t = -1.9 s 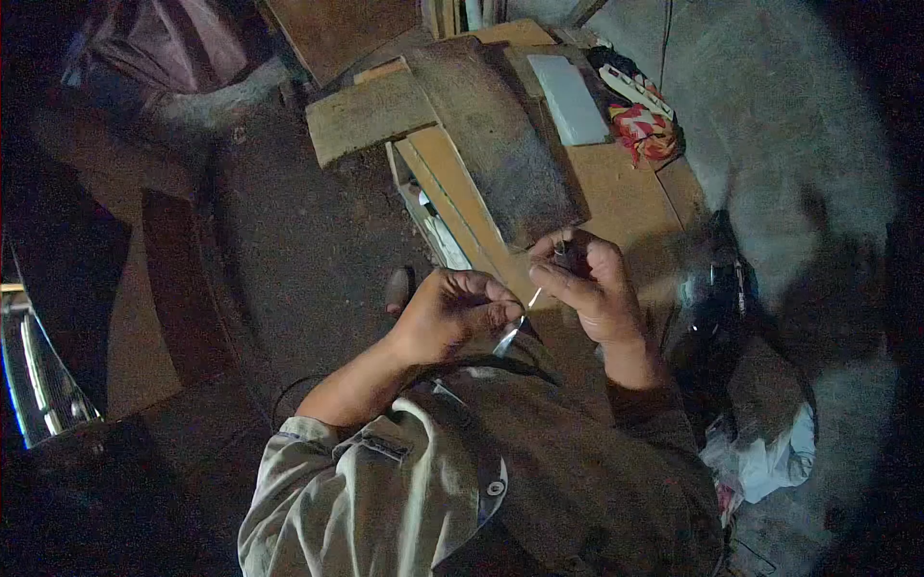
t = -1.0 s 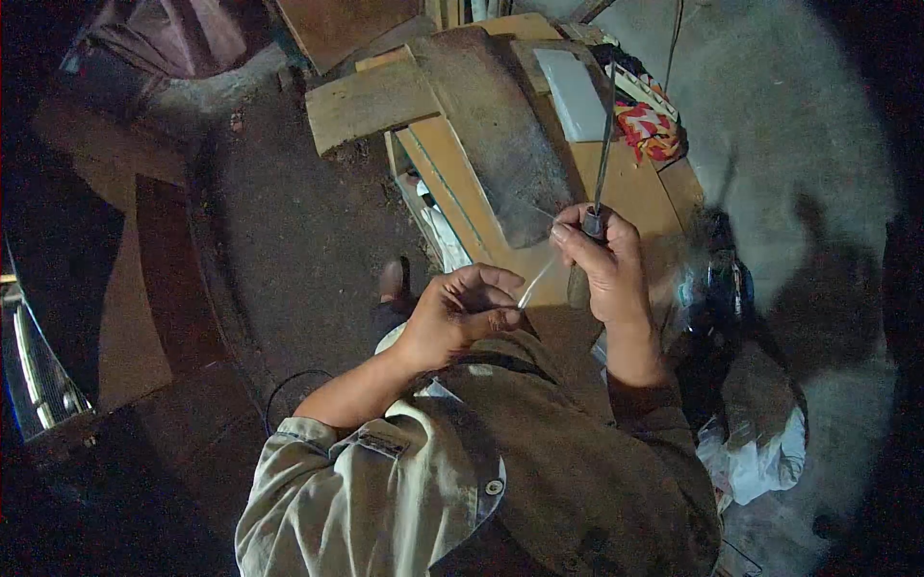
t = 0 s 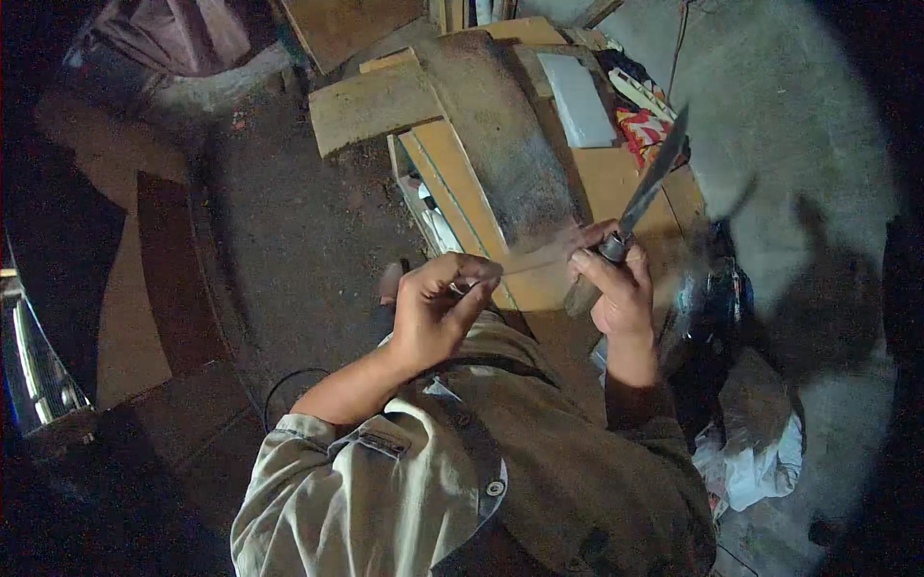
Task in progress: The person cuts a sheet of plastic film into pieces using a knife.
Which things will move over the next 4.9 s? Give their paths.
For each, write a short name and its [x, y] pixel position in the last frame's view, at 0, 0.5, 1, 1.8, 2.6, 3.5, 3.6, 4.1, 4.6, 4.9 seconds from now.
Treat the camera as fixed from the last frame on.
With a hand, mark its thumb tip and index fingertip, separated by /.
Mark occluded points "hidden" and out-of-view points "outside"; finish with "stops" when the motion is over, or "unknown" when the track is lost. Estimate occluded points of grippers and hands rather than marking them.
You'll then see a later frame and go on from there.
knife with dark blade: [631, 216] [642, 237] [595, 238] [631, 215] [577, 186] [592, 157] [618, 198] hidden hidden hidden
clear plastic film piece: [534, 260] [521, 279] [508, 283] [528, 260] [530, 235] [547, 194] [532, 191] stops
left hand: [490, 290]/[493, 277] [473, 298]/[475, 289] [458, 296]/[463, 287] [467, 259]/[468, 236] [496, 269]/[496, 250] [487, 264]/[492, 244] [497, 268]/[499, 253] [521, 277]/[517, 264] stops
right hand: [581, 255]/[584, 242] [586, 280]/[590, 256] [542, 296]/[549, 255] [573, 263]/[589, 217] [551, 217]/[559, 192] [574, 182]/[583, 176] [597, 214]/[605, 211] [678, 350]/[678, 361] [679, 342]/[681, 348] [678, 337]/[681, 340]

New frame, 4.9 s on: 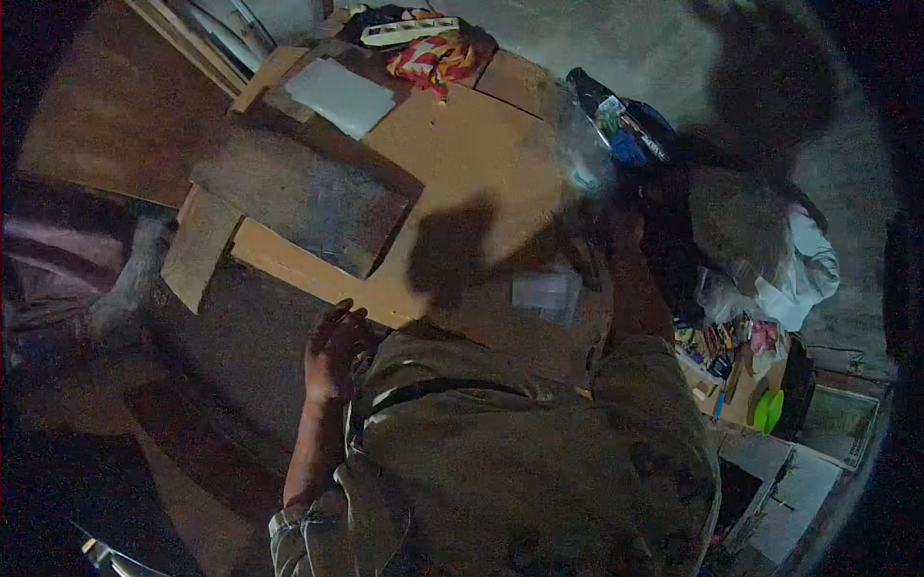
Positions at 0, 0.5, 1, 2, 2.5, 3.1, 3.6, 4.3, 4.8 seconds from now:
knife with dark blade: hidden hidden hidden [358, 264] [362, 252] [330, 258] [330, 270] [330, 272] [382, 327]
clear plastic film piece: hidden hidden [581, 184] [306, 323] [309, 342] [298, 352] [306, 346] [299, 331] [256, 318]
left hand: [348, 321]/[348, 303] [348, 322]/[350, 301] [347, 321]/[351, 305] [276, 340]/[271, 329] [267, 356]/[278, 346] [260, 362]/[275, 354] [284, 358]/[296, 353] [283, 356]/[298, 360] [240, 341]/[259, 345]
right hand: [613, 210]/[620, 210] [602, 204]/[618, 205] [602, 209]/[604, 207] [347, 329]/[354, 313] [329, 315]/[336, 305] [308, 322]/[317, 314] [314, 335]/[320, 323] [320, 335]/[331, 330] [393, 343]/[414, 331]

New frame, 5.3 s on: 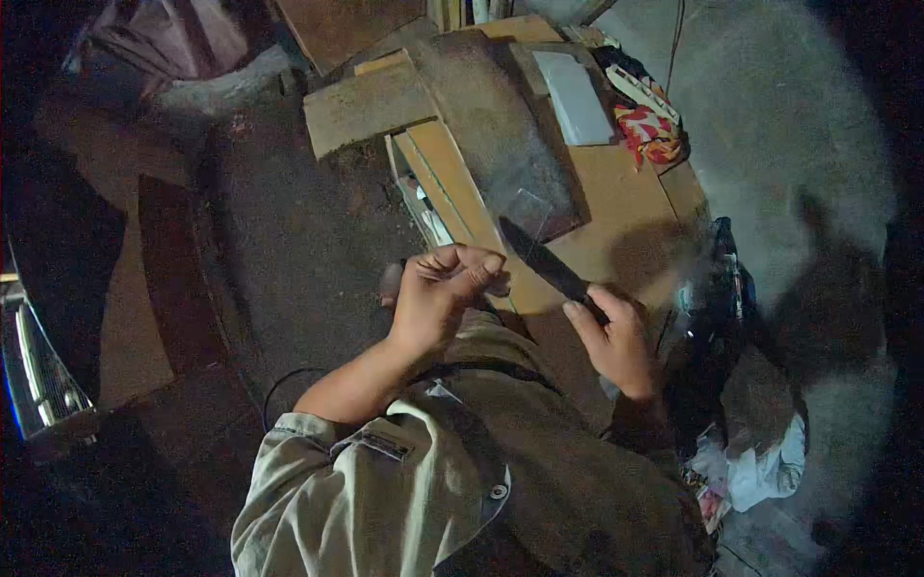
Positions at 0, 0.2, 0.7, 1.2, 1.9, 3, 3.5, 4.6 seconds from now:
knife with dark blade: [563, 280] [554, 267] [633, 233] [577, 275] [577, 259] [597, 306] [580, 305] [617, 275]
clear plastic film piece: [520, 231] [527, 257] [503, 324] [520, 331] [511, 300] [479, 292] [491, 316] [499, 344]
left hand: [492, 262]/[494, 265] [502, 277]/[508, 279] [498, 318]/[498, 321] [505, 330]/[509, 321] [499, 278]/[504, 276] [476, 257]/[486, 264] [489, 282]/[495, 289] [520, 319]/[522, 318]
right hand: [573, 306]/[581, 303] [565, 290]/[574, 284] [626, 264]/[639, 259] [546, 312]/[554, 297] [533, 306]/[539, 286] [602, 334]/[608, 312] [594, 336]/[604, 309] [593, 292]/[592, 270]

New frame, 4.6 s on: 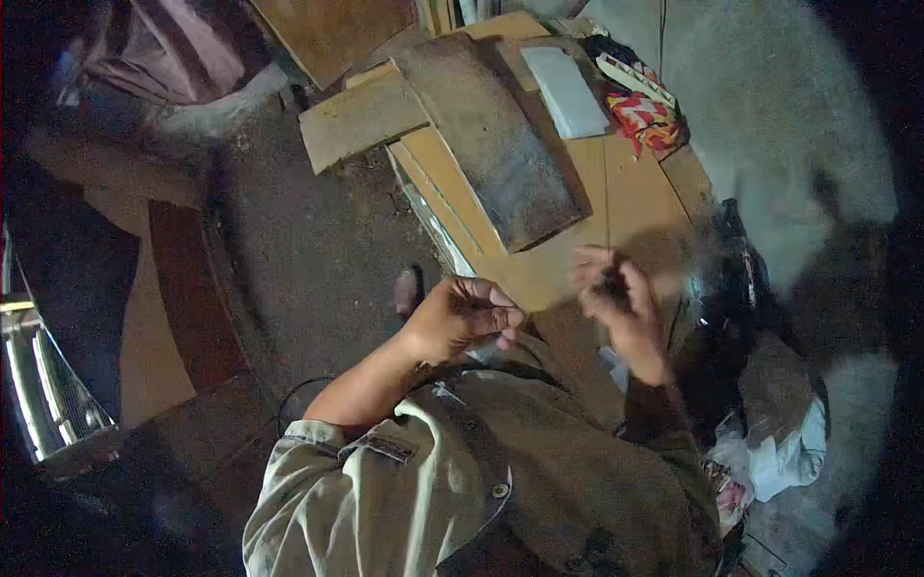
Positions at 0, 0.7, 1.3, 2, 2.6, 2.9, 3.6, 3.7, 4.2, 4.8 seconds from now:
knife with dark blade: [611, 267] [564, 180] [590, 173] hidden hidden hidden [714, 277] [708, 272] [643, 270] [651, 278]
clear plastic film piece: [495, 343] [520, 208] [541, 202] [513, 184] stops
clear plastic film piece: hidden hidden hidden hidden hidden hidden [684, 282] [657, 281] [612, 281] [621, 289]
left hand: [513, 318]/[516, 317] [502, 244]/[494, 223] [487, 278]/[484, 247] [513, 290]/[512, 273] [503, 291]/[505, 278] [497, 287]/[499, 274] [488, 282]/[494, 270] [488, 282]/[493, 270] [479, 285]/[485, 274] [486, 286]/[491, 276]
right hand: [586, 286]/[586, 264] [533, 193]/[540, 184] [560, 189]/[570, 186] [695, 334]/[698, 341] [695, 309]/[704, 313] [694, 321]/[699, 325] [696, 280]/[694, 280] [677, 273]/[674, 271] [622, 283]/[621, 283] [637, 289]/[634, 289]

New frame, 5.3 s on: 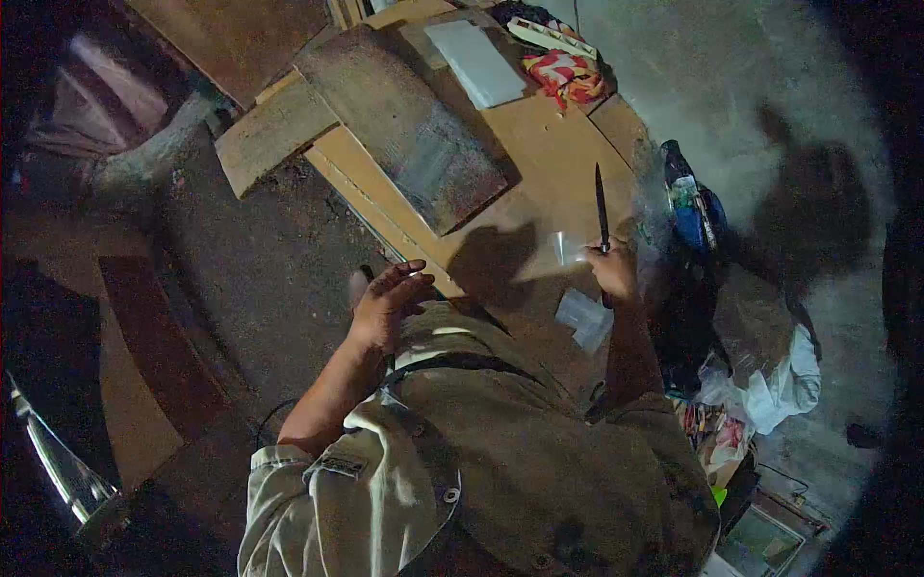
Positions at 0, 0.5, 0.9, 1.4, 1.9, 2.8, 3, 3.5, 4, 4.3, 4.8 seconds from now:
knife with dark blade: [603, 228] [612, 218] [623, 220] [621, 214] [551, 226] [526, 187] [523, 186] [462, 237] [500, 213] [506, 211] [498, 216]
clear plastic film piece: [569, 250] [576, 252] [588, 252] [534, 247] [450, 265] [443, 269] [441, 264] [391, 246] [421, 254] [428, 255] [431, 261]
left hand: [414, 278]/[420, 265] [418, 279]/[423, 265] [418, 278]/[425, 265] [448, 281]/[454, 257] [405, 277]/[418, 265] [426, 324]/[430, 298] [420, 314]/[425, 292] [394, 252]/[400, 247] [385, 258]/[387, 254] [392, 267]/[398, 261] [401, 274]/[410, 271]
right hand: [585, 254]/[589, 250] [592, 244]/[600, 244] [605, 239]/[609, 240] [580, 223]/[572, 219] [485, 259]/[485, 247] [461, 230]/[465, 222] [459, 228]/[464, 218] [414, 291]/[427, 273] [444, 255]/[450, 250] [451, 249]/[454, 242] [452, 260]/[454, 250]

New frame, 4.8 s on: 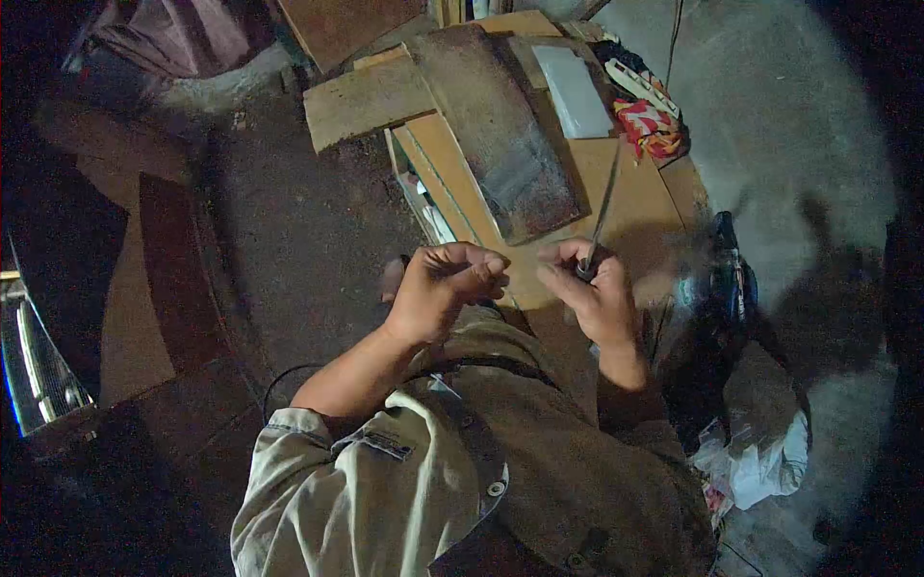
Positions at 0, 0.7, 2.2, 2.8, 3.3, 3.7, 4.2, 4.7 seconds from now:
knife with dark blade: [595, 239] [584, 259] [566, 282] [559, 263] [599, 267] [568, 272] [573, 258] [588, 267]
clear plastic film piece: [524, 264] [508, 243] [493, 221] [528, 273] [522, 339] [521, 303] [521, 288] [488, 269]
left hand: [494, 268]/[499, 268] [479, 246]/[484, 260] [463, 231]/[473, 242] [508, 284]/[512, 290] [514, 338]/[520, 324] [500, 290]/[502, 285] [508, 268]/[514, 266] [488, 255]/[497, 264]
right hand: [545, 268]/[546, 260] [582, 279]/[576, 261] [578, 305]/[586, 284] [567, 282]/[577, 260] [576, 288]/[575, 270] [538, 300]/[539, 284] [537, 274]/[540, 272] [575, 300]/[582, 289]

